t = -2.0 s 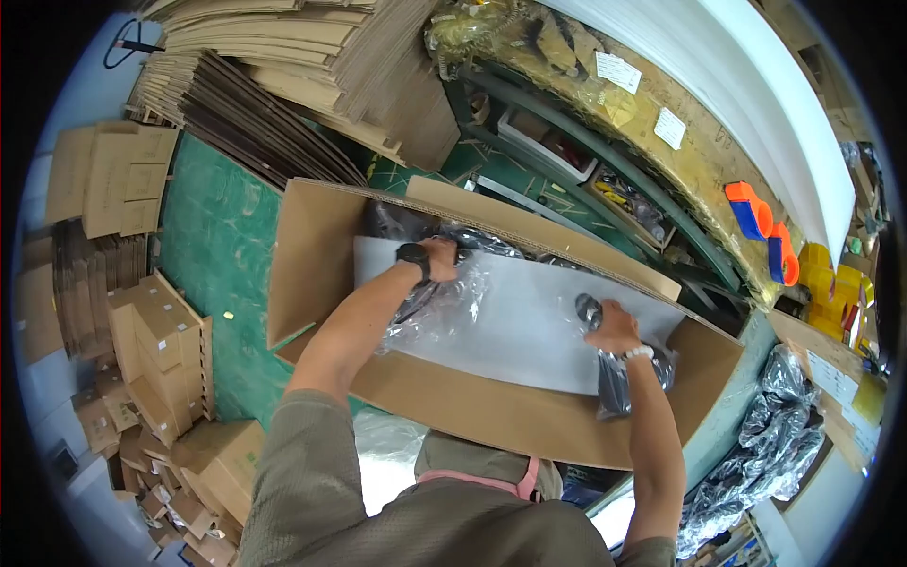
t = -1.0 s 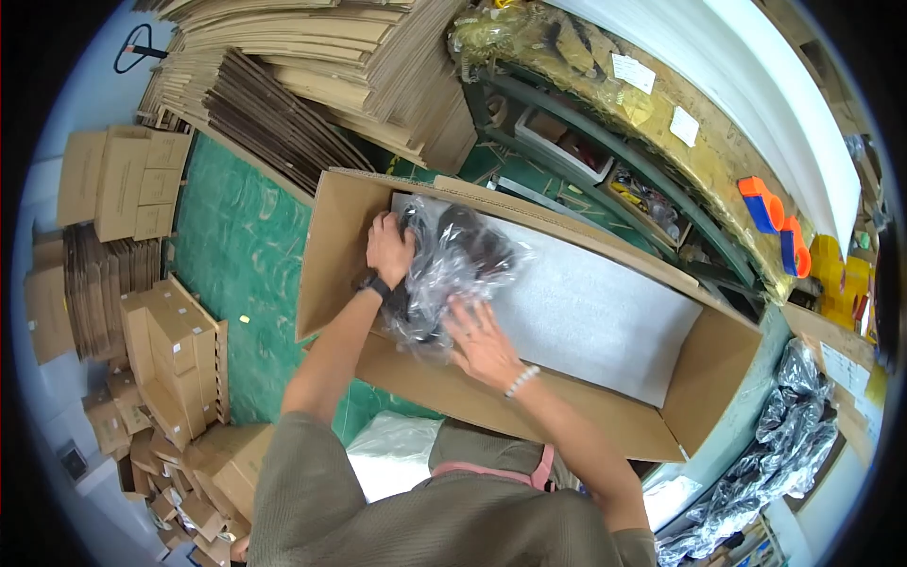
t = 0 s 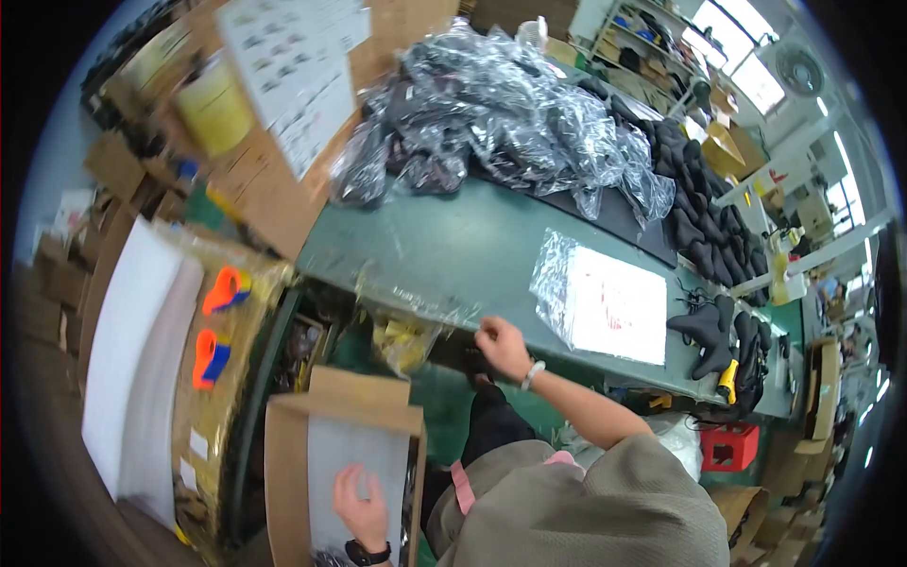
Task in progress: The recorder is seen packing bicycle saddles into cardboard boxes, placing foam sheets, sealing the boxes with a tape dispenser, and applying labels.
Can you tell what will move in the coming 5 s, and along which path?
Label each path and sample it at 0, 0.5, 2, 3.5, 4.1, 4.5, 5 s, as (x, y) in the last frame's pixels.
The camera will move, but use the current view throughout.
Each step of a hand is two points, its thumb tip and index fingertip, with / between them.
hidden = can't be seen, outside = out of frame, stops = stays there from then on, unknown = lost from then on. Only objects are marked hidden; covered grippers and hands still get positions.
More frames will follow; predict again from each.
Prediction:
bagged black bicycle saddle: hidden hidden (292, 512) (353, 553) stops
bagged black bicycle saddle: hidden (523, 156) (374, 284) (348, 532) hidden hidden hidden
bagged black bicycle saddle: hidden hidden hidden hidden (553, 165) (517, 205) (458, 250)
bagged black bicycle saddle: hidden (567, 136) hidden hidden (596, 148) (576, 181) (540, 221)
left hand: (371, 476)/(361, 470) (504, 251)/(496, 241) (348, 512)/(331, 531) (363, 525)/(337, 513) (357, 413)/(331, 416) (498, 255)/(482, 263) (466, 252)/(451, 265)
right hand: (479, 335)/(483, 324) (540, 164)/(529, 169) (461, 326)/(443, 294) (415, 488)/(397, 476) (565, 182)/(568, 156) (532, 236)/(532, 206) (531, 270)/(559, 251)

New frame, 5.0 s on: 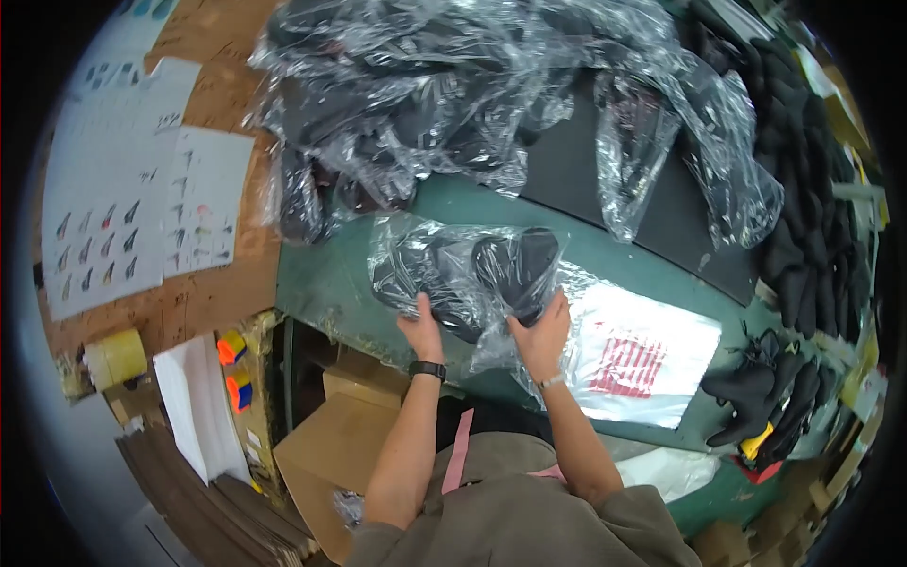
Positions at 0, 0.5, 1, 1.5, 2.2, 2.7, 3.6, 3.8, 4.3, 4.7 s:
long cardboard box: (344, 461) (344, 461) (344, 461) (344, 461) (344, 461) (329, 503) (360, 474) (360, 474) (360, 474) (381, 484)
bagged black bicycle saddle: (425, 279) (409, 322) (315, 499) (372, 456) (367, 471) stops
bagged black bicycle saddle: (517, 272) (555, 268) (364, 348) (368, 445) (388, 406) (370, 438) hidden hidden (377, 428) (377, 428)
bagged black bicycle saddle: (631, 149) (631, 149) (631, 149) (631, 149) (631, 149) (631, 149) (599, 167) (444, 313) (323, 478) (383, 411)
left hand: (428, 293)/(420, 296) (400, 336)/(417, 330) (351, 524)/(347, 524) (378, 465)/(377, 462) (376, 480)/(370, 472) (377, 462)/(365, 447) (351, 419)/(340, 403) (419, 425)/(410, 400) (299, 481)/(304, 474) (356, 422)/(348, 427)
right hand: (514, 316)/(562, 287) (547, 284)/(538, 282) (375, 437)/(378, 393) (344, 476)/(353, 477) (353, 412)/(372, 412) (334, 464)/(330, 450) (599, 221)/(602, 219) (504, 370)/(501, 338) (330, 477)/(313, 450) (354, 464)/(346, 441)

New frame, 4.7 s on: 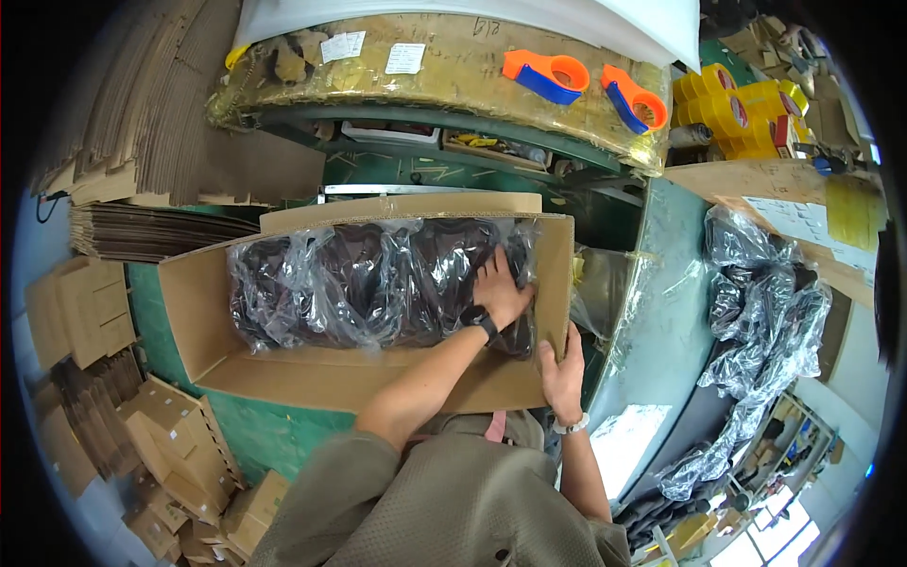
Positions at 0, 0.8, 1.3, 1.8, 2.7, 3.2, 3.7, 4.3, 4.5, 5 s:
long cardboard box: (383, 305) (381, 289) (375, 283) (369, 301) (381, 283) (385, 278) (375, 291) (362, 297) stops
bagged black bicycle saddle: (513, 291) (481, 271) (481, 271) (481, 271) (481, 271) hidden hidden hidden hidden hidden
orange and blue tape dispenser: (546, 77) (546, 77) (546, 77) (546, 77) (546, 77) (546, 77) (501, 101) (364, 196) (349, 254) (372, 388)
left hand: (525, 281)/(487, 251) (385, 292)/(356, 265) (236, 345)/(226, 328) (258, 398)/(265, 357) (317, 273)/(315, 230) (333, 318)/(310, 270) (341, 300)/(327, 268) (351, 299)/(343, 268) (345, 298)/(340, 270) (341, 294)/(336, 268)
right hand: (541, 343)/(563, 319) (501, 325)/(522, 282) (461, 316)/(472, 284) (467, 313)/(486, 281) (402, 359)/(394, 321) (414, 332)/(407, 305) (513, 116)/(513, 90) (349, 183)/(357, 191) (334, 245)/(360, 230) (367, 385)/(386, 371)

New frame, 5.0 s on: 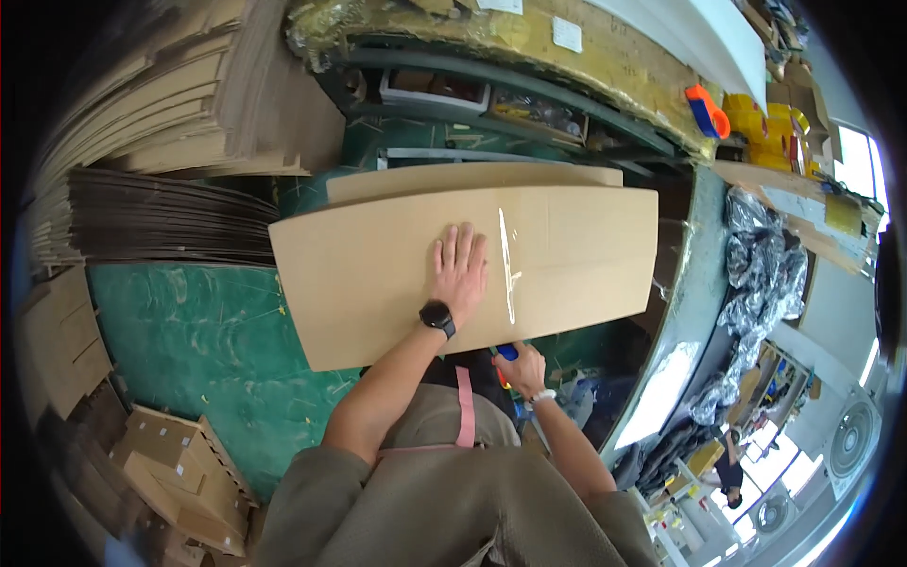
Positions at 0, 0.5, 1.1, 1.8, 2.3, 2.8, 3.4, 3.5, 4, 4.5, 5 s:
long cardboard box: (461, 272) (460, 248) (460, 248) (431, 270) (472, 253) (505, 260) (491, 261) (491, 262) (479, 265) (467, 245) (467, 245)
orange and blue tape dispenser: (505, 363) (455, 353) (325, 310) (406, 295) (607, 257) (620, 242) (665, 86) stops
white adhesive label: (567, 34) (567, 34) (567, 34) (567, 34) (567, 34) (567, 34) (567, 34) (567, 34) (577, 58) (617, 253) (615, 275)
left hand: (484, 267)/(478, 239) (406, 315)/(430, 310) (290, 279)/(301, 281) (254, 268)/(257, 263) (578, 235)/(562, 211) (570, 237)/(555, 211) (561, 246)/(545, 221) (563, 245)/(546, 220) (564, 247)/(547, 223) (608, 253)/(604, 257) (609, 274)/(599, 271)
right hand: (497, 362)/(509, 343) (489, 383)/(463, 350) (353, 327)/(317, 303) (433, 304)/(404, 281) (629, 272)/(611, 251) (629, 254)/(621, 237) (623, 73)/(628, 54) (578, 50)/(580, 34) (579, 75)/(576, 60) (626, 271)/(625, 243) (622, 287)/(615, 286)

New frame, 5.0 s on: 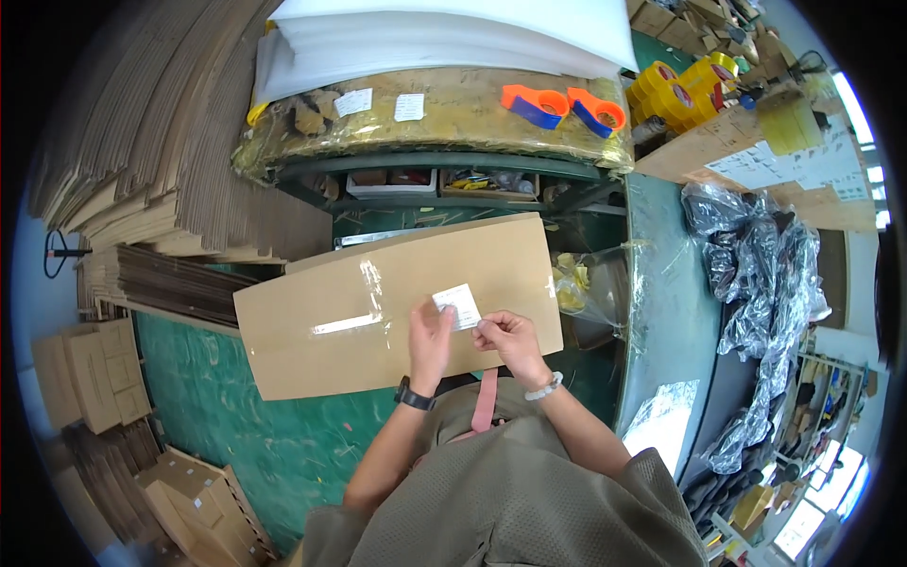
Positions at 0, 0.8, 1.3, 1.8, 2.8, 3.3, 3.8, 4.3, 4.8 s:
white adhesive label: (456, 308) (517, 303) (545, 298) (558, 303) (586, 299) (597, 305) (557, 336) (568, 319) hidden
left hand: (445, 307)/(447, 308) (503, 322)/(501, 322) (528, 317)/(525, 314) (543, 313)/(542, 317) (566, 316)/(576, 302) (574, 320)/(586, 306) (527, 322)/(528, 305) (580, 333)/(586, 322) (574, 331)/(580, 320)
right hand: (483, 321)/(478, 322) (510, 323)/(503, 323) (531, 317)/(530, 319) (554, 319)/(548, 322) (558, 358)/(559, 325) (595, 303)/(595, 275) (558, 334)/(557, 330) (542, 334)/(542, 333) (531, 308)/(526, 312)

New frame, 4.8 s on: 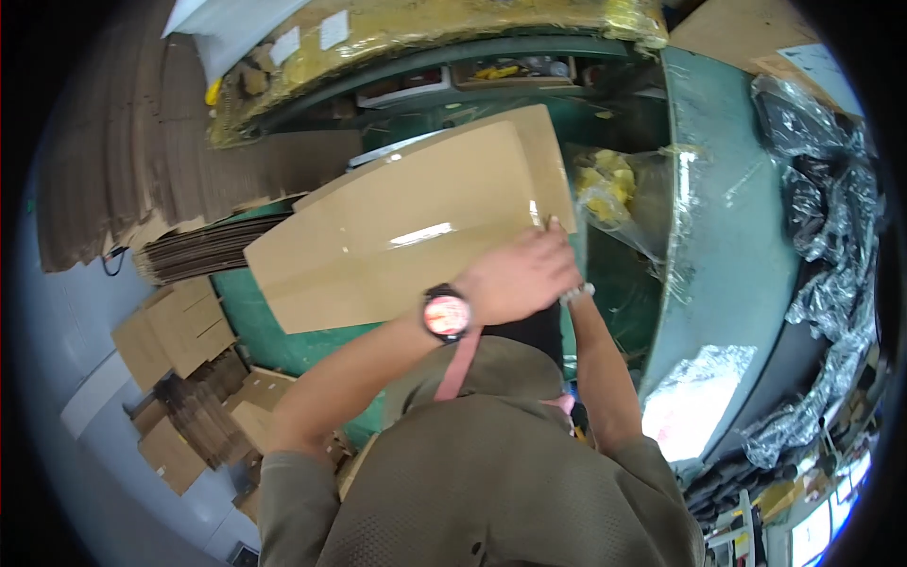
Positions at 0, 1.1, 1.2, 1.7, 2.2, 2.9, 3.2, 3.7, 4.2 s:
long cardboard box: (404, 234) (335, 270) (317, 304) (302, 399) (280, 445) (274, 450) (266, 445) (264, 434) (256, 421)
left hand: (547, 286)/(560, 268) (285, 290)/(302, 293) (285, 331)/(307, 334) (307, 449)/(325, 450) (317, 490)/(329, 489) (294, 478)/(304, 480) (282, 470)/(291, 470) (287, 454)/(287, 458) (275, 426)/(277, 423)
right hand: (545, 224)/(546, 225) (514, 181)/(565, 207) (402, 162)/(465, 177) (224, 252)/(245, 238) (232, 379)/(238, 370) (241, 410)/(243, 402) (236, 411)/(239, 404) (245, 411)/(244, 405) (263, 418)/(261, 413)

